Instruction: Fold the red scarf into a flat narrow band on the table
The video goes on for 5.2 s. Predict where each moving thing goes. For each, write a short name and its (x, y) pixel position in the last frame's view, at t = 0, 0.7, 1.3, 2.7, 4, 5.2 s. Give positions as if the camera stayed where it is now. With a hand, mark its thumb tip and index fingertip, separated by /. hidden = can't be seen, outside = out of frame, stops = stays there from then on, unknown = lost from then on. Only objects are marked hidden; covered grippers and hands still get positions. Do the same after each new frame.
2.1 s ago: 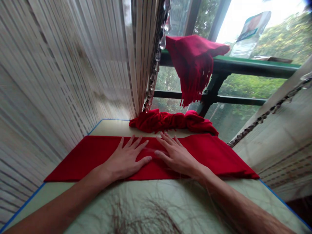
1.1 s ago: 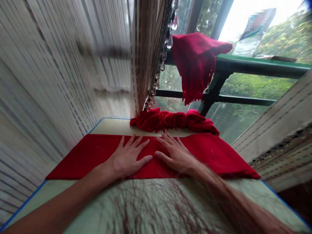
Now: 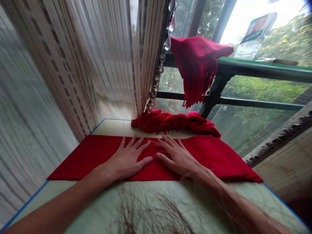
left hand: (152, 157)/(150, 142) (151, 153)/(149, 137) (153, 155)/(151, 140) (155, 158)/(150, 142) (156, 156)/(152, 139) (160, 169)/(155, 146)

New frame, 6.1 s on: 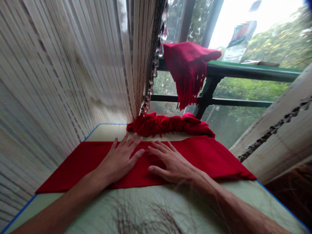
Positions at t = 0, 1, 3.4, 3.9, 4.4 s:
folded red scarf: (147, 163) (150, 161) (160, 162) (148, 161) (150, 160)
left hand: (142, 152)/(141, 139) (152, 167)/(147, 149) (158, 149)/(152, 138) (77, 161)/(90, 151) (172, 152)/(166, 140)

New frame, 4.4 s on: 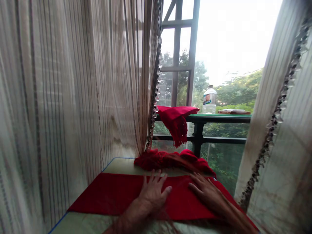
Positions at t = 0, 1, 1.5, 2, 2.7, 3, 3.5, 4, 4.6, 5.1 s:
left hand: (170, 188)/(166, 175) (150, 179)/(148, 171) (160, 194)/(156, 179) (162, 196)/(158, 180) (166, 201)/(164, 184) unknown

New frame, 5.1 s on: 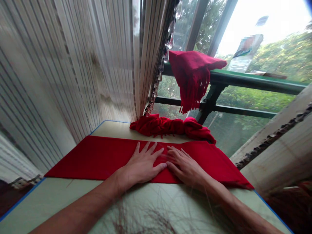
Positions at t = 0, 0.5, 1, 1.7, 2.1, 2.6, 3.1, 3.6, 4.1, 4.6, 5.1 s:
right hand: (167, 163)/(163, 158) (166, 164)/(163, 149) (166, 165)/(164, 151) stops

